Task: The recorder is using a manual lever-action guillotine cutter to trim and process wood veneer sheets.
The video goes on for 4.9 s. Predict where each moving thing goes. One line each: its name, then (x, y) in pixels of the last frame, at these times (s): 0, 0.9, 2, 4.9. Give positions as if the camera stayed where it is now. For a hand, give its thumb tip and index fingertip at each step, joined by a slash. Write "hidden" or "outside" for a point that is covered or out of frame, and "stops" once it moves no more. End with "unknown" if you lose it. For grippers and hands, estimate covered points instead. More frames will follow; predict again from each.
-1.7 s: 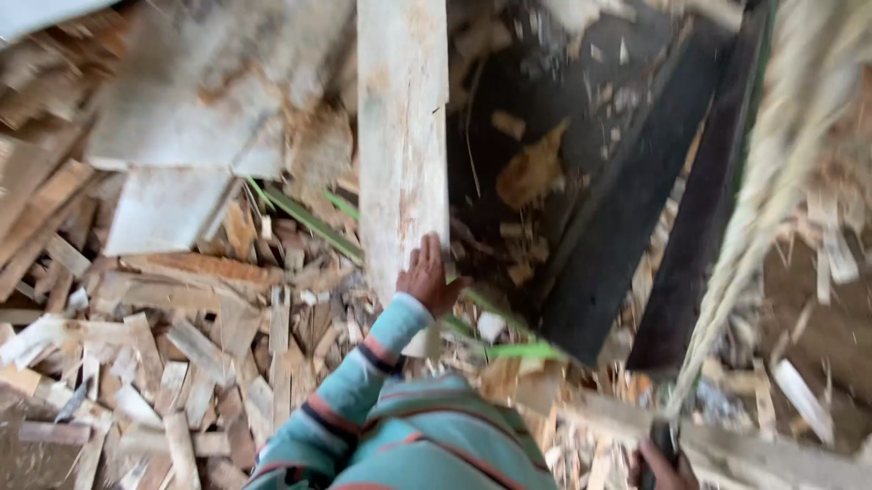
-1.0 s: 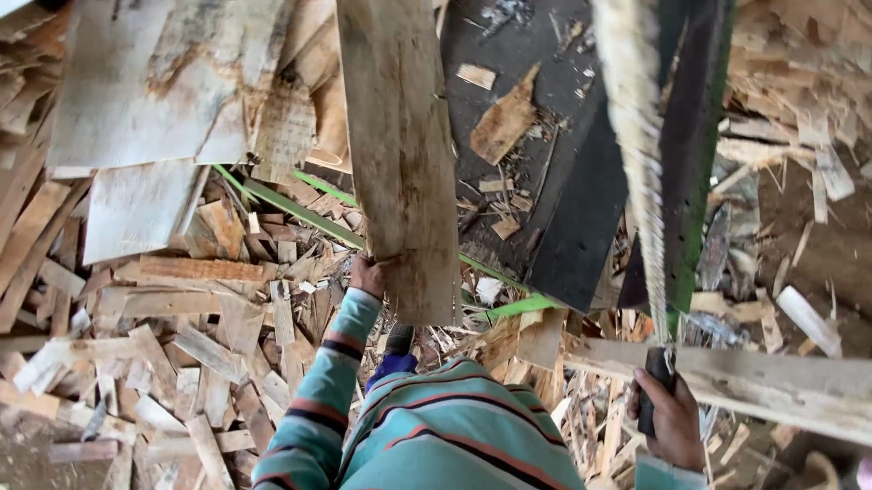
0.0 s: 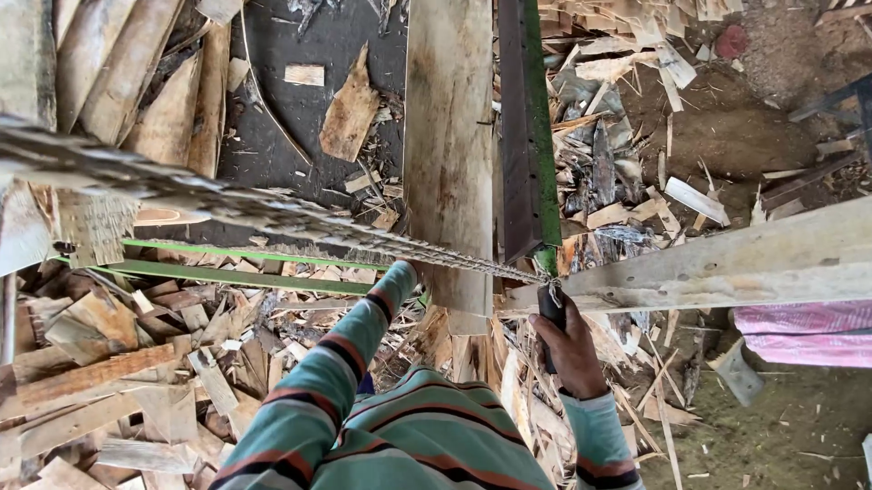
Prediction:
long pale veneer strip: (450, 150) (464, 169) (403, 214) outside
green cutter blade lever with black handle: (526, 129) (535, 153) (237, 51) (237, 51)
ragged stained veneer sheet with knot: (20, 75) (20, 75) (20, 75) outside
left hand: (438, 248)/(431, 233) (451, 228)/(434, 224) (396, 318)/(401, 316) (116, 218)/(127, 214)
right hand: (536, 315)/(547, 291) (514, 326)/(527, 317) (467, 316)/(460, 317) (354, 368)/(355, 359)

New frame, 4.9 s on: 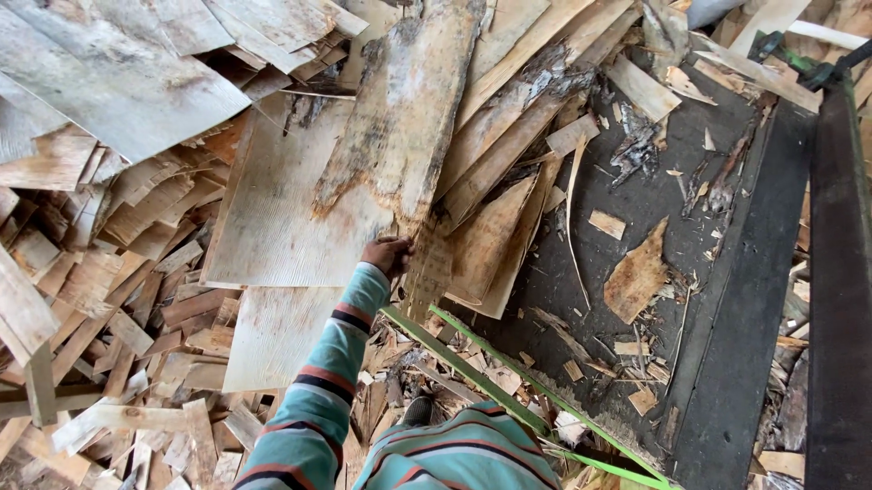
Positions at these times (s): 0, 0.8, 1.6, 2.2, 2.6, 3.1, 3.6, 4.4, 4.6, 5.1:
green cutter blade lever with black handle: (842, 293) (842, 293) (842, 293) (842, 293) (842, 293) (842, 293) (842, 293) (842, 293) (842, 293) outside
ragged stained veneer sheet with knot: (406, 109) (384, 120) (392, 128) (430, 168) (469, 207) (528, 236) (580, 276) (640, 374) (651, 383) (659, 382)
small torn veneer piece: (428, 269) (416, 233) (746, 370) hidden hidden hidden hidden hidden hidden hidden
narrow veneer scrap with dark bark tip: hidden hidden hidden hidden (306, 119) (332, 118) (321, 123) (399, 139) stops
left hand: (404, 238)/(407, 236) (391, 218)/(395, 217) (412, 226)/(420, 228) (471, 318)/(477, 326) (388, 250)/(391, 245) (427, 176)/(435, 190) (266, 59)/(275, 61) (555, 436)/(554, 422) (564, 445)/(570, 426) (542, 446)/(552, 444)
right hand: (494, 481)/(491, 468) (412, 279)/(406, 267) (669, 387)/(663, 377) (453, 272)/(452, 273) (525, 323)/(539, 318) (594, 421)/(605, 426) outside/(634, 485) outside outside outside

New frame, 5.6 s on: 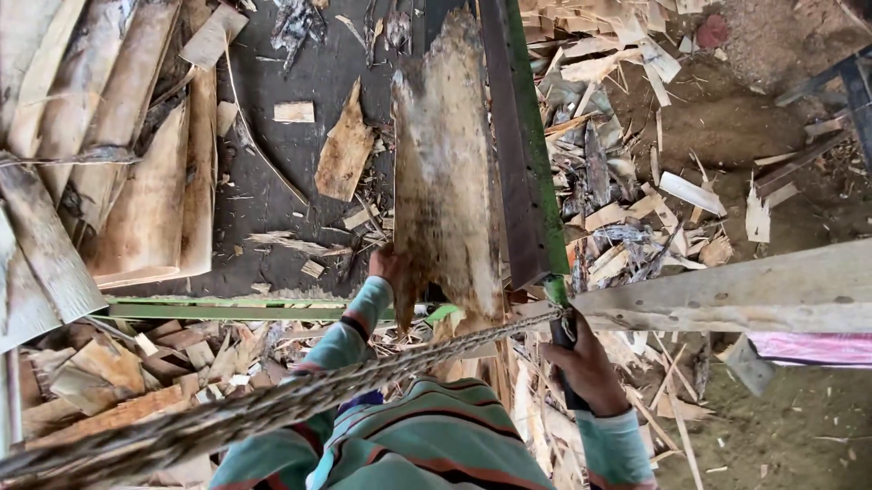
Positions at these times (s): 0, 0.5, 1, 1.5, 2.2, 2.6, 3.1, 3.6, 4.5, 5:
green cutter blade lever with black handle: (523, 143) (531, 135) (520, 156) (563, 164) (540, 147) (564, 160) (537, 159) (547, 153) (550, 194) (550, 194)
ragged stained veneer sheet with knot: (444, 177) (454, 163) (456, 163) (431, 171) (409, 162) (455, 147) (455, 160) (450, 160) (445, 200) (452, 203)
dark oval bark patch: hidden hidden hidden hidden hidden (455, 243) (461, 241) (453, 222) (465, 284) (483, 279)
left hand: (407, 253)/(408, 244) (420, 238)/(418, 230) (424, 242)/(419, 237) (394, 259)/(390, 252) (447, 268)/(436, 239) (412, 237)/(413, 210) (421, 239)/(411, 214) (413, 212)/(406, 190) (419, 293)/(432, 289) (447, 302)/(449, 287)
right hand: (540, 349)/(557, 307) (552, 329)/(569, 294) (518, 338)/(537, 317) (561, 329)/(572, 325) (586, 348)/(564, 336) (589, 340)/(581, 325) (554, 337)/(561, 327) (582, 328)/(587, 323) (521, 351)/(522, 336) (466, 330)/(501, 295)

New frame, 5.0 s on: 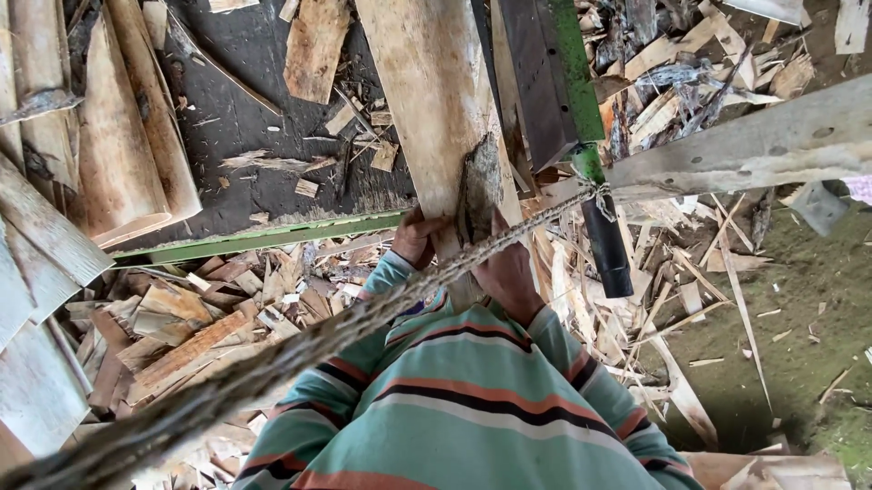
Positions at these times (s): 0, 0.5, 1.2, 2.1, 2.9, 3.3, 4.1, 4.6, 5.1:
green cutter blade lever with black handle: (552, 75) (552, 75) (545, 59) (539, 27) (540, 20) (521, 33) (515, 50) outside (509, 5)
ragged stained veneer sheet with knot: (436, 102) (440, 125) (277, 93) (245, 123) (256, 133) (258, 140) (271, 145) (353, 57) (346, 187)
dark oval bark patch: (480, 191) (546, 230) hidden hidden hidden hidden hidden hidden hidden
left hand: (445, 220)/(448, 202) (423, 203)/(428, 194) (410, 170)/(409, 166) (366, 168)/(357, 178) (359, 142)/(351, 158) (381, 145)/(379, 168) (386, 149)/(386, 159) (359, 180)/(364, 172) (304, 205)/(294, 172)
right hand: (466, 249)/(502, 206) (558, 265)/(550, 257) (594, 291)/(599, 275) (577, 240)/(584, 225) (578, 237)/(587, 211) (553, 243)/(568, 224) (530, 252)/(546, 244) (548, 241)/(560, 243) (550, 244)/(562, 244)

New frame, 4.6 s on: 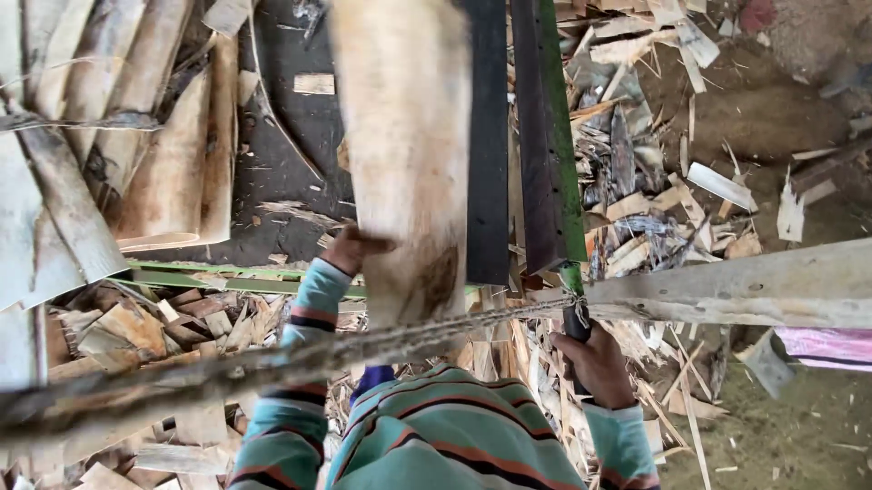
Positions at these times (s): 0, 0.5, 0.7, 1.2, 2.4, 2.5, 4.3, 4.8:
green cutter blade lever with black handle: (548, 136) (546, 143) (547, 150) (559, 168) (564, 137) (535, 139) outside outside
ragged stained veneer sheet with knot: (406, 150) (365, 252) (328, 248) (330, 213) (353, 188) (362, 206) hidden hidden
left hand: (386, 248)/(391, 242) (325, 260)/(322, 229) (271, 250)/(275, 225) (306, 182)/(296, 169) (270, 214)/(271, 201) (286, 232)/(285, 222) (356, 336)/(350, 311) (302, 368)/(305, 357)
right hand: (553, 335)/(562, 339) (553, 338)/(563, 340) (556, 345)/(566, 337) (571, 333)/(587, 320) (574, 330)/(591, 342) (555, 331)/(570, 343) unknown

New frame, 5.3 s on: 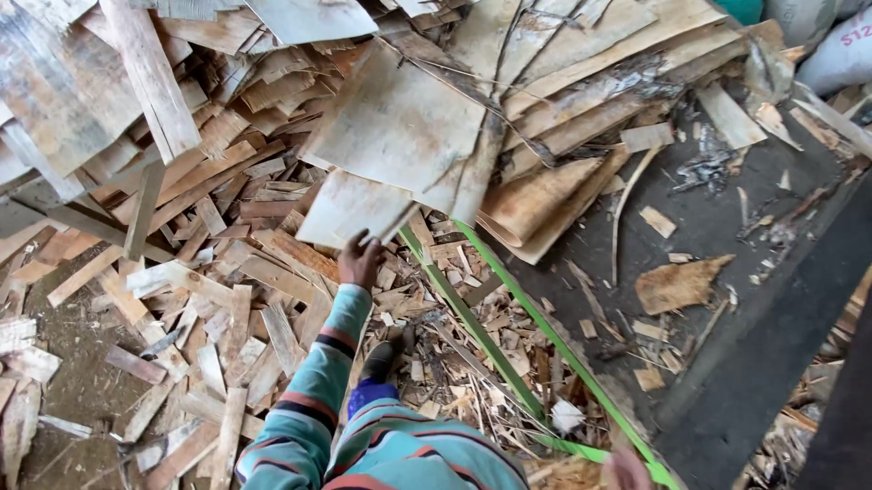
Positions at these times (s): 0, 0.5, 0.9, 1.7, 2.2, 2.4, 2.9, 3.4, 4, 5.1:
narrow veneer scrap with dark bark tip: (456, 82) (456, 82) (456, 82) (490, 98) (525, 165) (499, 151) (574, 119) (538, 115) (545, 60) (530, 126)
wide pale veneer sheet with dark split: (416, 109) (445, 102) (452, 98) (502, 127) (545, 178) (520, 171) (583, 153) (554, 136) (536, 74) (532, 144)
wide tan veneer sheet with dark streak: hidden (361, 106) (361, 106) (374, 122) (388, 128) (384, 114) (384, 114) (398, 124) (387, 148) (399, 146)
left hand: (379, 245)/(371, 234) (345, 164)/(328, 160) (353, 164)/(339, 159) (417, 223)/(421, 224) (429, 302)/(432, 286) (422, 280)/(423, 271) (466, 282)/(466, 270) (436, 199)/(435, 194) (445, 213)/(441, 187) (439, 213)/(436, 187)

